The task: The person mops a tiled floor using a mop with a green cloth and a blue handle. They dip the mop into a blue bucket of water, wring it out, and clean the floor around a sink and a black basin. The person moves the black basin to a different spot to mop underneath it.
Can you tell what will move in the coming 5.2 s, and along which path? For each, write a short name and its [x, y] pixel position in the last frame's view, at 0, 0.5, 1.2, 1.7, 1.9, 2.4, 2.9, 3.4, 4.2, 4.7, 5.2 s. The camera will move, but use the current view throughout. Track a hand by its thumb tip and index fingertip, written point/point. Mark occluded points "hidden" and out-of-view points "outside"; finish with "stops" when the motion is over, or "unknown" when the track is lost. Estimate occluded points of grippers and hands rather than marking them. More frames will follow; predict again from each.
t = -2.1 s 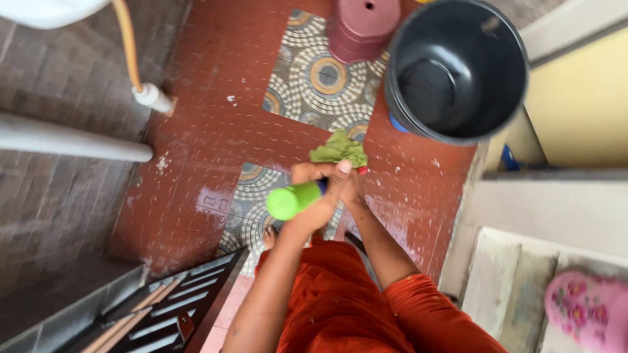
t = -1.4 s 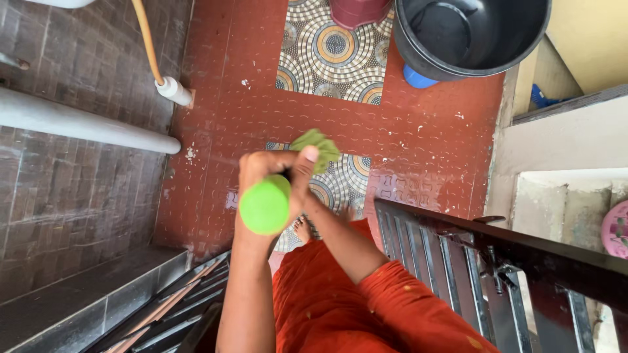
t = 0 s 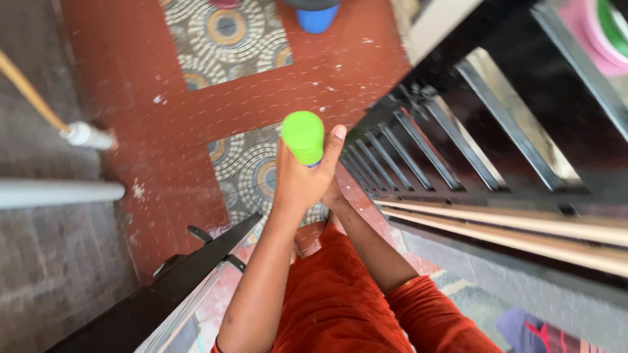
mop with blue handle and green cloth head: [310, 161] [368, 128] [454, 79] [380, 114] [339, 141] [343, 191] [344, 196] [310, 229] [300, 176] [267, 222] [241, 342]
black metal gate leaf with slide bolt: [451, 147] [496, 151] [538, 136] [476, 135] stops
black metal slatted gate leaf: [177, 289] [177, 289] [177, 289] [177, 289] [177, 289] [177, 289] [177, 289] [177, 289] [148, 327] [176, 345] outside
left hand: [339, 122]/[327, 139] [401, 103]/[382, 128] [486, 65]/[472, 78] [439, 82]/[418, 103] [393, 107]/[380, 128] [402, 173]/[392, 191] [391, 200]/[362, 216] [323, 215]/[315, 236] [232, 254]/[207, 244] [296, 326]/[282, 328] outside
right hand: [306, 174]/[310, 158] [440, 117]/[476, 84] [502, 83]/[558, 42] [346, 173]/[349, 146] [319, 160]/[322, 143] [350, 184]/[361, 172] [362, 194]/[351, 197] [327, 199]/[316, 224] [279, 218]/[290, 220] [260, 247]/[275, 246] [255, 351]/[268, 345]

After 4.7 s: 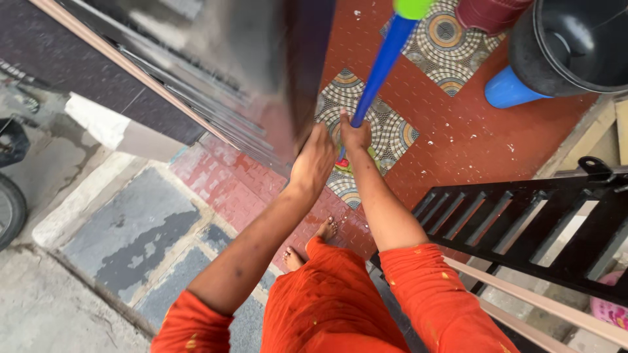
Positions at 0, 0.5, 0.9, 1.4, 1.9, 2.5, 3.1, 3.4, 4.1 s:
mop with blue handle and green cloth head: [364, 106] [264, 133] [203, 172] [206, 185] [206, 243] [134, 248] [218, 148] [295, 143] [211, 202]
black metal slatted gate leaf: [231, 88] [109, 168] [82, 192] [74, 191] stops
left hand: [322, 153]/[313, 143] [214, 234]/[205, 217] [90, 262]/[46, 245] [176, 242]/[157, 221] [173, 230]/[176, 257] [93, 212]/[127, 226] [220, 101]/[232, 127] [309, 116]/[305, 138] [183, 210]/[173, 221]
right hand: [340, 112]/[343, 128] [261, 150]/[267, 162] [204, 187]/[216, 197] [216, 207]/[225, 203] [233, 188]/[211, 206] [189, 210]/[199, 207] [264, 140]/[273, 141] [326, 168]/[332, 162] [246, 191]/[245, 189]

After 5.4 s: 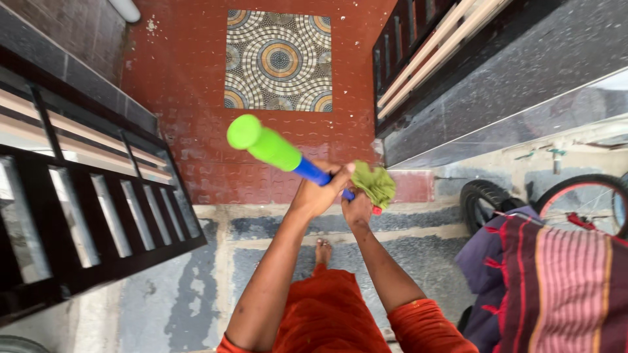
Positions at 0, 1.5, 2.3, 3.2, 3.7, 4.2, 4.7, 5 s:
mop with blue handle and green cloth head: [319, 176] [365, 165] [385, 162] [284, 125] [230, 108] [321, 141] [344, 163] [384, 160]
left hand: [354, 168]/[346, 188] [369, 132]/[359, 160] [409, 142]/[396, 163] [275, 89]/[263, 109] [201, 37]/[199, 78] [313, 109]/[306, 129] [341, 125]/[333, 148] [396, 133]/[386, 150]
right hand: [344, 196]/[349, 190] [380, 167]/[381, 174] [381, 156]/[383, 168] [297, 127]/[299, 139] [248, 131]/[253, 138] [326, 145]/[330, 149] [357, 179]/[355, 174] [390, 170]/[387, 169]

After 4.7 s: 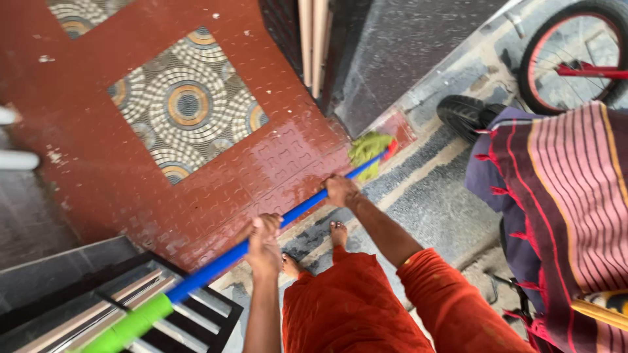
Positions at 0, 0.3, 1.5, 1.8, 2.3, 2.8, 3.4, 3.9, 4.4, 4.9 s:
mop with blue handle and green cloth head: [294, 213] [332, 180] outside outside [166, 283] outside [142, 352] [166, 271] [137, 223] [75, 220]
black metal slatted gate leaf: [172, 324] [172, 324] [172, 324] [172, 324] [172, 324] outside outside outside [23, 227] outside
left hand: [254, 221]/[265, 239] [317, 180]/[319, 197] outside outside outside outside outside outside [68, 241]/outside outside
right hand: [324, 197]/[319, 192] [349, 166]/[346, 166] [121, 325]/[126, 320] [132, 349]/[144, 335] [230, 283]/[241, 267] outside outside/[157, 350] [140, 291]/[183, 275] [113, 238]/[153, 236] [57, 234]/[79, 234]

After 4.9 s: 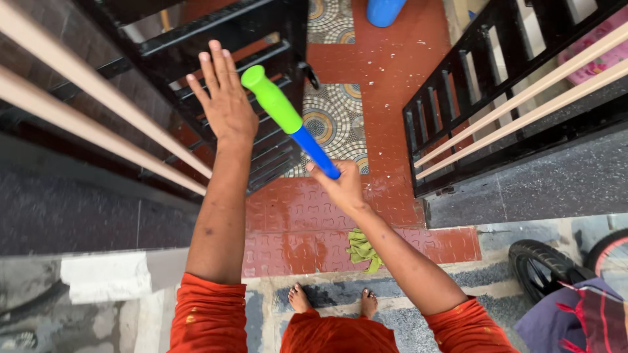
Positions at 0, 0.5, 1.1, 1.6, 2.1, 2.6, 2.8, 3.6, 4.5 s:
mop with blue handle and green cloth head: [327, 166] [337, 156] [345, 211] [138, 331] outside [245, 306] [212, 334] outside [209, 325]
black metal slatted gate leaf: [196, 69] [213, 136] stops
left hand: [238, 96]/[222, 48] [316, 169]/[331, 147] [380, 213]/[375, 227] [144, 306]/[156, 322] outside [262, 306]/[268, 315] [225, 330]/[231, 341] outside [217, 322]/[223, 338]
right hand: [312, 168]/[315, 176] [332, 165]/[336, 166] [367, 226]/[371, 228] [197, 270]/[209, 268] [171, 326]/[177, 316] [296, 290]/[300, 286] [267, 292]/[278, 294] outside [259, 292]/[269, 296]

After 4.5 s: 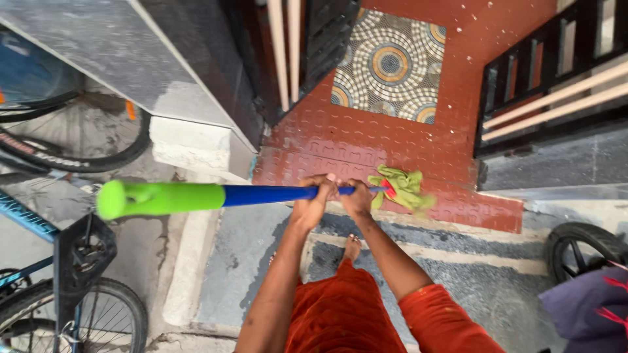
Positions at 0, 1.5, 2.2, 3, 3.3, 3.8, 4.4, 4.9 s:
mop with blue handle and green cloth head: [299, 193] [415, 169] [415, 65] [451, 73] [508, 29] outside outside outside
left hand: [330, 178]/[330, 195] [471, 156]/[468, 168] [489, 14]/[474, 37] [517, 48]/[504, 63] [577, 6]/[559, 21] outside outside outside
right hand: [338, 183]/[345, 191] [435, 177]/[438, 176] [422, 76]/[422, 76] [453, 108]/[460, 110] [481, 78]/[480, 88] outside outside outside

